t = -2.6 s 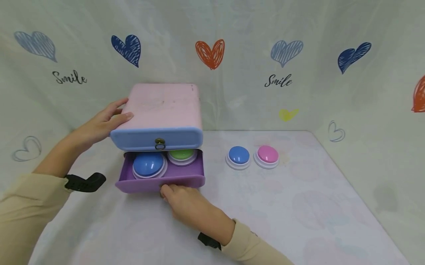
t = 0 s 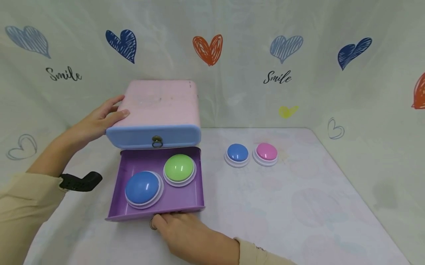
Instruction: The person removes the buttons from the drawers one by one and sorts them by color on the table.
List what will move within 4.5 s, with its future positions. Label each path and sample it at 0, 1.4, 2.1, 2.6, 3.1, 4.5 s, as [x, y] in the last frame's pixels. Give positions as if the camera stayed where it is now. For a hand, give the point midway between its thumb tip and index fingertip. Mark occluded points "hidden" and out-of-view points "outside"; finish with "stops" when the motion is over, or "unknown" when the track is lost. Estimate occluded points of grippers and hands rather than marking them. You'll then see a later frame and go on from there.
green button with white base: [179, 169] [179, 169] [178, 170] [177, 171] [180, 170] [266, 142]
right hand: [155, 232] [175, 182] [166, 177] [164, 179] [167, 178] [258, 142]

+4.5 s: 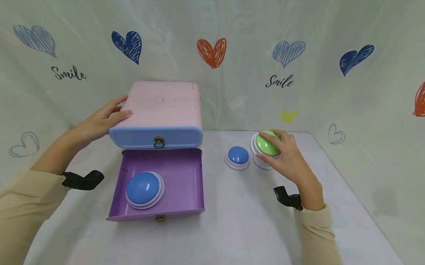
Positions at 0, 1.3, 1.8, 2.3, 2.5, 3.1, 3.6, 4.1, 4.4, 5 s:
green button with white base: [267, 145] [293, 154] [292, 158] stops
right hand: [259, 146] [290, 151] [288, 155] [289, 157] [290, 157] [293, 150] [278, 144] [241, 159] [218, 171] [163, 194]

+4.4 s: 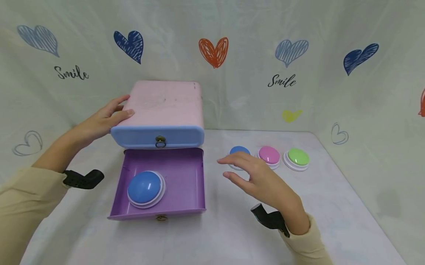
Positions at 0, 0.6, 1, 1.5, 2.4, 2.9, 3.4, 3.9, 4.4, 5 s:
blue button with white base: [146, 189] [146, 189] [146, 189] [145, 189] [145, 190] [154, 184] [186, 179] [219, 176] [239, 179] [242, 184]
right hand: [220, 171] [164, 194] [146, 193] [132, 195] [130, 196] [140, 189] [175, 184] [212, 179] [234, 179] [238, 183]

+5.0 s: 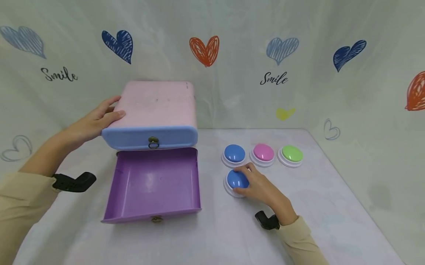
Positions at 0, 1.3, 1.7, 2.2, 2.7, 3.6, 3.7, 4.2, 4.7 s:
purple drawer with ring pull: [155, 185] [155, 185] [155, 185] [155, 185] [155, 185] [154, 186] [155, 186] [154, 182] [153, 174]
right hand: [233, 182] [226, 182] [210, 195] [171, 237] [156, 238] [153, 233] [152, 232] [151, 228] [149, 208]

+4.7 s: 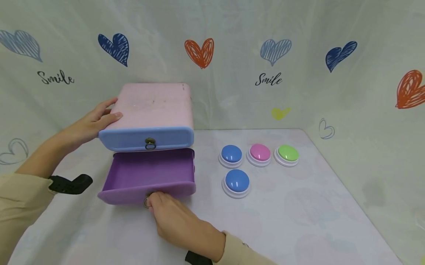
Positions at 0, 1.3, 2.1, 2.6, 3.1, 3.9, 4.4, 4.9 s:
purple drawer with ring pull: [150, 175] [154, 157] stops
right hand: [146, 209] [150, 170] [156, 182] [157, 188] [157, 185] [159, 184] [161, 186] [160, 195]

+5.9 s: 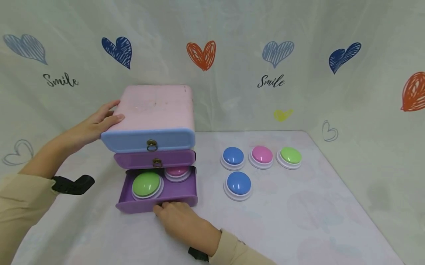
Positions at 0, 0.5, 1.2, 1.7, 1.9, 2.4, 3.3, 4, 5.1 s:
purple drawer with ring pull: [159, 191] [157, 197] [156, 205] stops
pink button with white base: [177, 173] [177, 173] [177, 173] [177, 173] [177, 173] [177, 173] [177, 173] [175, 189] [174, 192]
right hand: [157, 217] [157, 231] [146, 260] [147, 263] [148, 262] [153, 247] [172, 195] [168, 196] [167, 199]

